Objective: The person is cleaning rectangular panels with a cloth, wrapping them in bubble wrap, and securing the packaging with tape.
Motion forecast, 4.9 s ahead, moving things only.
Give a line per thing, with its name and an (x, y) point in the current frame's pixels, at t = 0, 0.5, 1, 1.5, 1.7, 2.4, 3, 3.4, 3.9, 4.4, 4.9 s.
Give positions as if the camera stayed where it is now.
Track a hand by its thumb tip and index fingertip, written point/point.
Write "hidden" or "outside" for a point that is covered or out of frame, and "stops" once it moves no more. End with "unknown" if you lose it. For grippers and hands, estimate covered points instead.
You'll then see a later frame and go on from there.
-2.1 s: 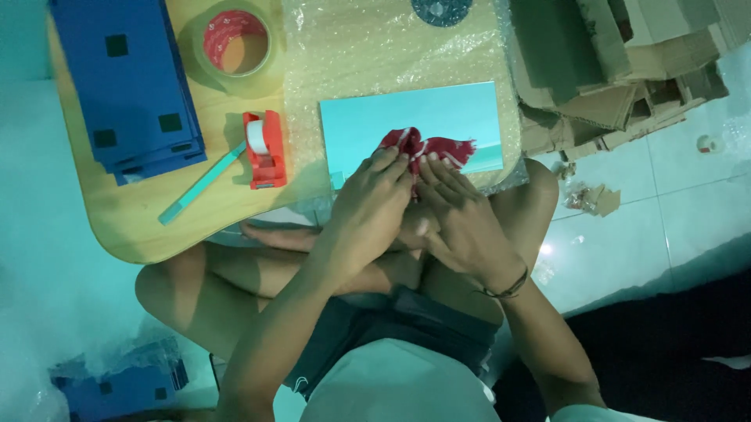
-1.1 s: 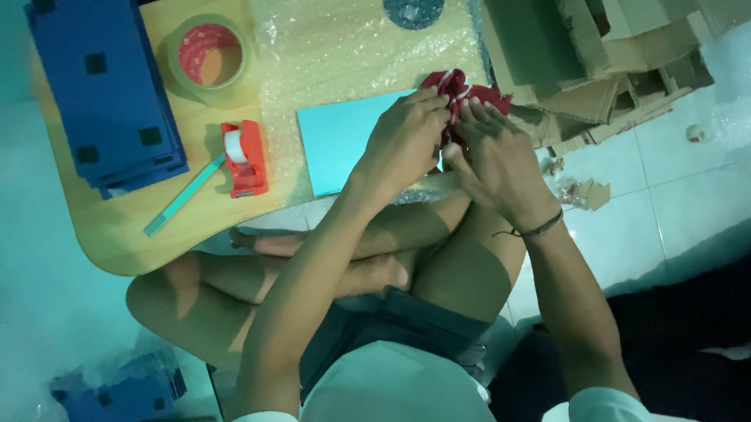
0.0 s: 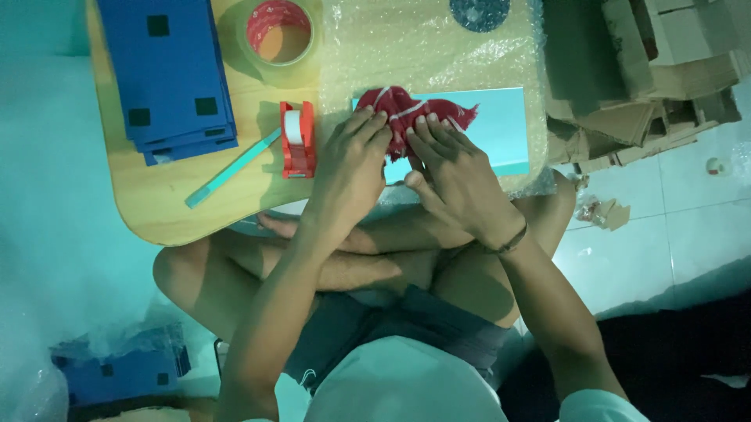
red and white checked cloth: (408, 117) (427, 153) (482, 154) (502, 139) (497, 131) (418, 109) (391, 120) (405, 106) (401, 116) (399, 166) (411, 173)
left hand: (380, 164)/(389, 126) (398, 186)/(409, 167) (454, 181)/(454, 172) (473, 175)/(474, 167) (472, 184)/(473, 169) (422, 183)/(413, 161) (391, 164)/(397, 123) (405, 147)/(407, 112) (391, 155)/(399, 126) (382, 198)/(396, 174) (398, 204)/(411, 183)
right hand: (402, 175)/(408, 133) (433, 216)/(432, 168) (497, 206)/(485, 171) (505, 170)/(499, 144) (489, 154)/(490, 128) (408, 156)/(402, 121) (492, 136)/(488, 129) (485, 192)/(526, 105) (482, 192)/(524, 105) (482, 191)/(529, 99) (483, 192)/(531, 100)

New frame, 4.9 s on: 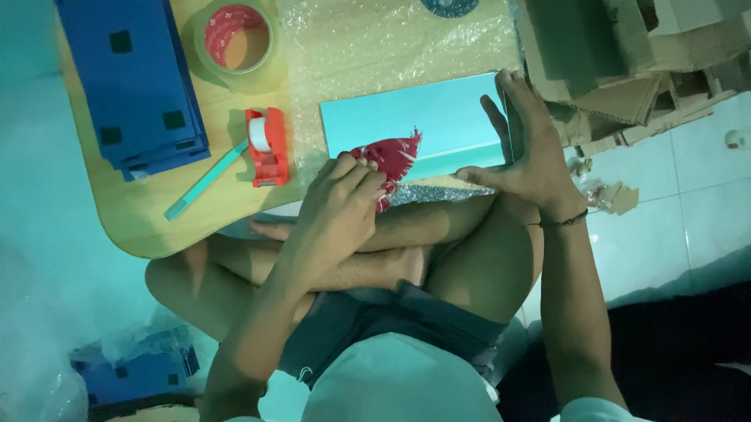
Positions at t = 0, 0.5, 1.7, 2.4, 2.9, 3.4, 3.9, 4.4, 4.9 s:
red and white checked cloth: (383, 164) (391, 167) (381, 125) (366, 112) (360, 127) (374, 131) (377, 129) (437, 124) (396, 113)
left hand: (372, 198)/(384, 174) (381, 177)/(396, 145) (385, 167)/(388, 140) (369, 151)/(379, 124) (372, 166)/(376, 135) (370, 170)/(385, 149) (379, 171)/(392, 147) (434, 158)/(448, 138) (380, 136)/(393, 123)

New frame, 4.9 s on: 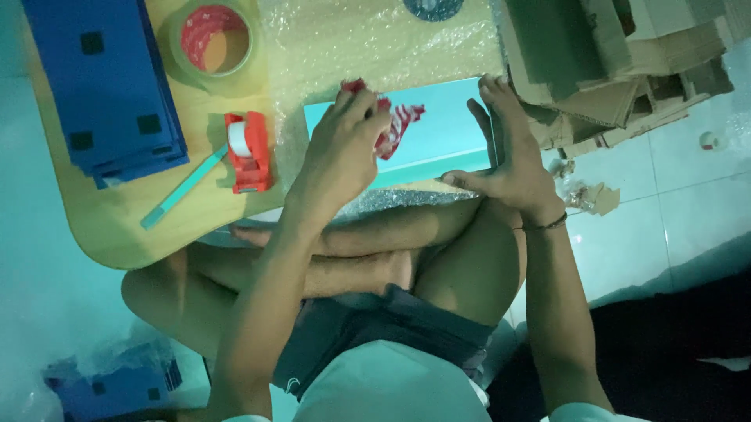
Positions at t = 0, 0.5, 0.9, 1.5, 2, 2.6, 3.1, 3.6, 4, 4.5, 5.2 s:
red and white checked cloth: (387, 117) (408, 144) (460, 125) (474, 95) (481, 118) (459, 78) (468, 69) (478, 131) (394, 150) (344, 124) (398, 93)
left hand: (371, 140)/(384, 127) (393, 171)/(411, 161) (461, 155)/(473, 148) (458, 109)/(470, 99) (481, 147)/(486, 136) (450, 103)/(466, 85) (472, 80)/(483, 72) (478, 150)/(482, 149) (392, 181)/(400, 168) (348, 155)/(345, 141) (437, 104)/(436, 96)
right hand: (448, 179)/(480, 91) (488, 165)/(514, 81) (524, 166)/(530, 91) (501, 169)/(504, 122) (474, 164)/(488, 129) (491, 171)/(488, 130) (495, 168)/(491, 126) (478, 162)/(495, 124) (486, 157)/(498, 121) (486, 159)/(494, 121) (502, 173)/(500, 136)

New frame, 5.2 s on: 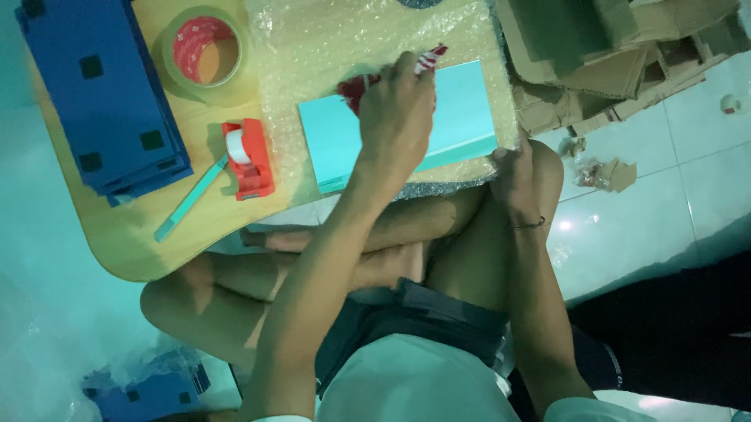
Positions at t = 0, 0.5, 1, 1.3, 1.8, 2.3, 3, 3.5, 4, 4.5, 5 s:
red and white checked cloth: (381, 84) (425, 65) (438, 121) (419, 130) (322, 123) (325, 140) (318, 106) (393, 97) (400, 92) (404, 100) (400, 104)
left hand: (422, 92)/(420, 84) (465, 75)/(469, 62) (461, 141)/(466, 134) (415, 153)/(422, 132) (348, 145)/(346, 121) (355, 171)/(355, 154) (350, 121)/(349, 109) (409, 118)/(419, 110) (415, 124)/(425, 103) (438, 181)/(448, 135) (430, 189)/(427, 185)
right hand: (498, 157)/(495, 119) (494, 158)/(492, 110) (476, 152)/(483, 114) (483, 144)/(488, 105) (505, 144)/(505, 113) (496, 150)/(502, 118) (490, 148)/(489, 123) (487, 147)/(483, 114) (492, 154)/(488, 108) (481, 179)/(500, 154) (448, 203)/(446, 191)

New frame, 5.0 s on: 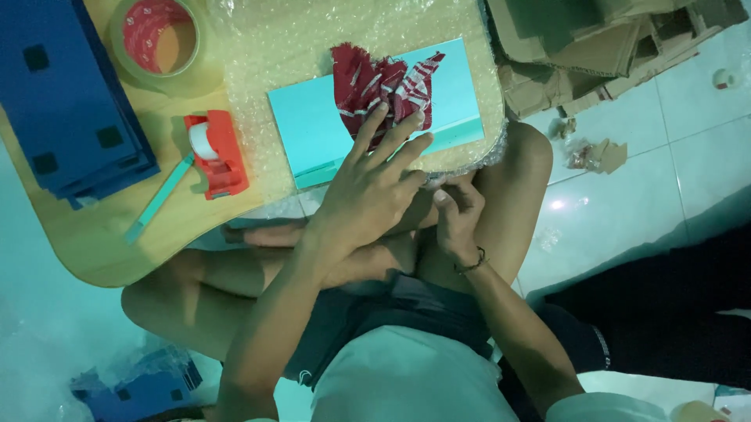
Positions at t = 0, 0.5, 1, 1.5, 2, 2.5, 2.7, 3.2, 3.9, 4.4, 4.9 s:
red and white checked cloth: (384, 94) (383, 94) (381, 92) (384, 93) (425, 90) (439, 91) (415, 135) (155, 163) (65, 175) (75, 189) (75, 189)
left hand: (418, 182)/(415, 178) (429, 171)/(411, 176) (428, 170)/(419, 167) (435, 197)/(427, 182) (427, 142)/(443, 107) (439, 133)/(458, 105) (415, 167)/(426, 160) (121, 207)/(89, 175) (125, 193)/(68, 171) (330, 178)/(324, 82) (328, 181)/(323, 73)
right hand: (440, 196)/(437, 183) (432, 187)/(429, 187) (435, 183)/(432, 187) (468, 195)/(450, 197) (500, 134)/(528, 117) (496, 133)/(520, 118) (495, 125)/(517, 118) (505, 135)/(512, 127) (479, 151)/(460, 61) (490, 134)/(425, 50) (494, 141)/(426, 44)

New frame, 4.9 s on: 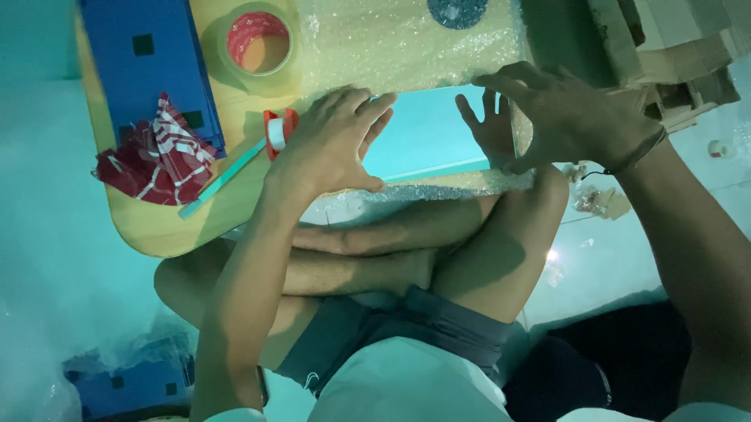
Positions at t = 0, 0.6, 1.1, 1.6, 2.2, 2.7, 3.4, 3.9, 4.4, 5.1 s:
rectangular mirror panel with blue back: (425, 135) (422, 137) (419, 134) (428, 133) (429, 121) (427, 124) (430, 130) (436, 140) (434, 94) (452, 92)
left hand: (373, 190)/(387, 93) (372, 189)/(393, 96) (373, 191)/(378, 91) (373, 192)/(386, 85) (387, 165)/(396, 75) (332, 62)/(370, 92) (326, 62)/(396, 102) (351, 115)/(393, 116) (291, 146)/(371, 84) (367, 197)/(402, 91)
right hand: (528, 173)/(480, 80) (520, 166)/(479, 88) (514, 172)/(486, 75) (514, 177)/(490, 72) (534, 168)/(515, 52) (520, 159)/(526, 59) (516, 154)/(538, 78) (503, 150)/(580, 91) (505, 198)/(498, 120) (516, 184)/(510, 166)

